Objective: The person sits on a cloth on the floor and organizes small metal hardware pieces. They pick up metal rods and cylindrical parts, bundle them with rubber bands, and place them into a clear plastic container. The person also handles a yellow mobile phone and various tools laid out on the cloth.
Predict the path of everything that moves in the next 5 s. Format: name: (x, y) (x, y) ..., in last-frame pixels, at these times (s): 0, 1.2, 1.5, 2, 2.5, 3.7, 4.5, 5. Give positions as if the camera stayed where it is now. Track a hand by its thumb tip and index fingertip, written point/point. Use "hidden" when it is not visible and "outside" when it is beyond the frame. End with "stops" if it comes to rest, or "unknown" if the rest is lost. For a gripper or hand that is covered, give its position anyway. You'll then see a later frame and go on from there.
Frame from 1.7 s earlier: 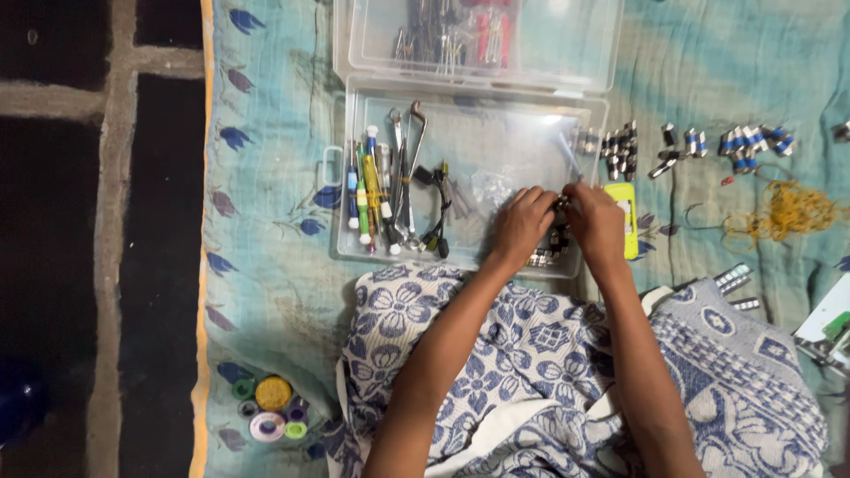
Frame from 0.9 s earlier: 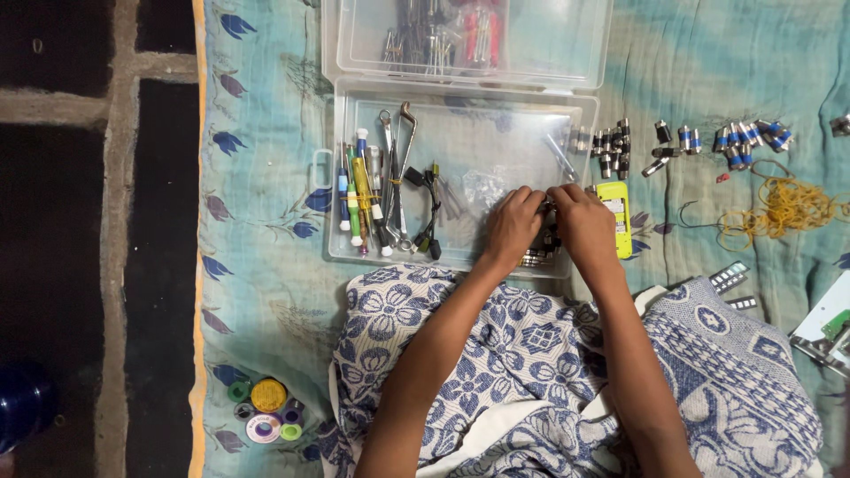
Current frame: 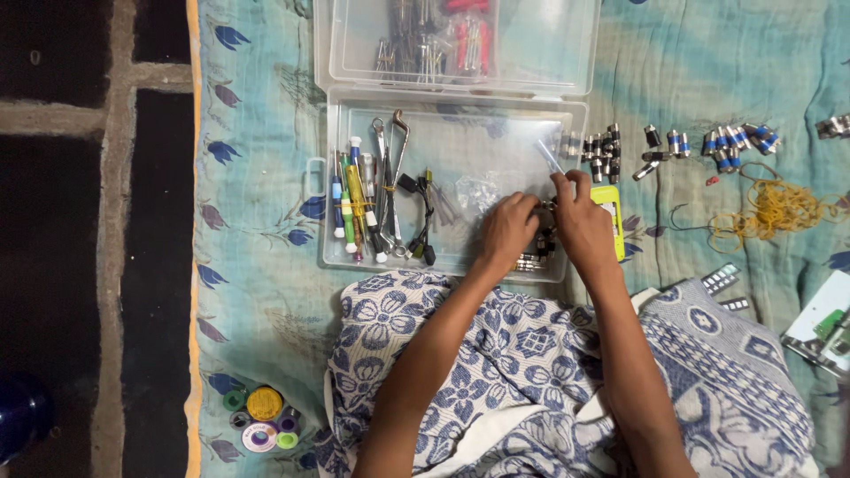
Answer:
large clear plastic box with hinged lid: (452, 181) (585, 121) outside outside (657, 3) stops
left hand: (534, 216)/(534, 199) (371, 136)/(390, 141) outside/(472, 2) outside (537, 18)/(536, 40) (720, 28)/(721, 20) (737, 34)/(749, 23) (745, 12)/(752, 2)
right hand: (563, 206)/(559, 174) (812, 194)/(809, 191) outside outside (790, 27)/(795, 33) (803, 38)/(812, 19) (785, 47)/(786, 10) (787, 23)/(798, 11)

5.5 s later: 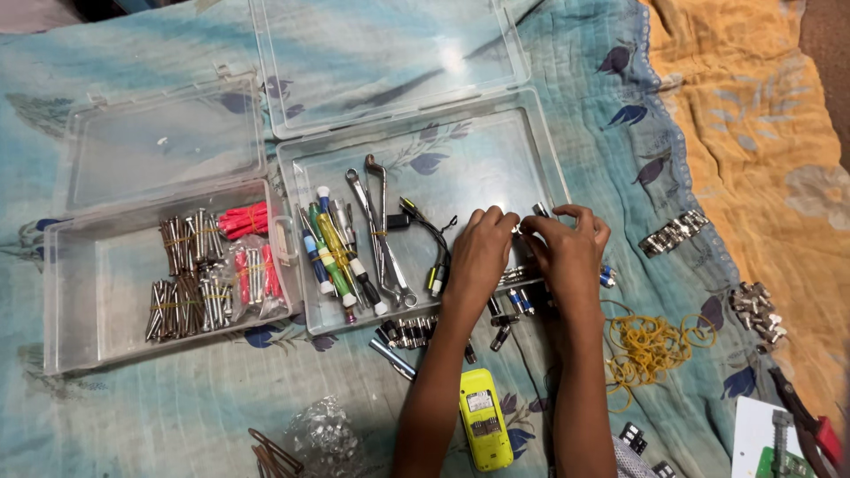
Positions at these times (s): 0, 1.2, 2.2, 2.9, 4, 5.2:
black and silver cylindrical connector: (517, 228) (487, 241) stops
black and silver cylindrical connector: (526, 230) (484, 241) stops
black and silver cylindrical connector: (541, 211) (541, 211) (529, 207) (498, 221) (501, 242) (501, 242)
black and silver cylindrical connector: hidden hidden hidden hidden (535, 247) (514, 225)
left hand: (510, 234)/(516, 219) (500, 228)/(492, 209) (494, 231)/(492, 206) (486, 239)/(493, 214) (487, 243)/(486, 232) (479, 237)/(482, 229)
right hand: (527, 238)/(527, 222) (540, 229)/(552, 215) (541, 211)/(552, 203) (502, 221)/(501, 211) (528, 227)/(523, 217) (521, 234)/(526, 223)

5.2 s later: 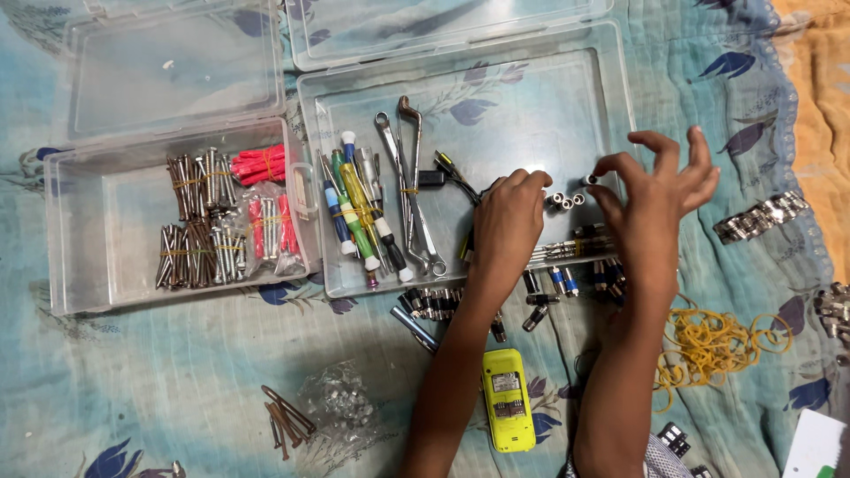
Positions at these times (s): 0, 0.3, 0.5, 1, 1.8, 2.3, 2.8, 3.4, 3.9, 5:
black and silver cylindrical connector: hidden hidden hidden (583, 232) (583, 232) (583, 232) (585, 236) (596, 179) (539, 179) (549, 194)
left hand: (542, 190)/(547, 181) (537, 194)/(544, 185) (537, 195)/(544, 186) (533, 196)/(543, 176) (531, 197)/(541, 175) (532, 196)/(538, 178) (533, 193)/(537, 176) (589, 200)/(582, 176) (547, 179)/(540, 171) (548, 186)/(548, 179)
right hand: (591, 192)/(601, 180) (584, 189)/(593, 177) (582, 193)/(592, 176) (581, 199)/(592, 183) (584, 204)/(590, 186) (603, 235)/(588, 205) (608, 246)/(601, 220) (598, 204)/(610, 196) (618, 225)/(618, 213) (635, 244)/(640, 226)

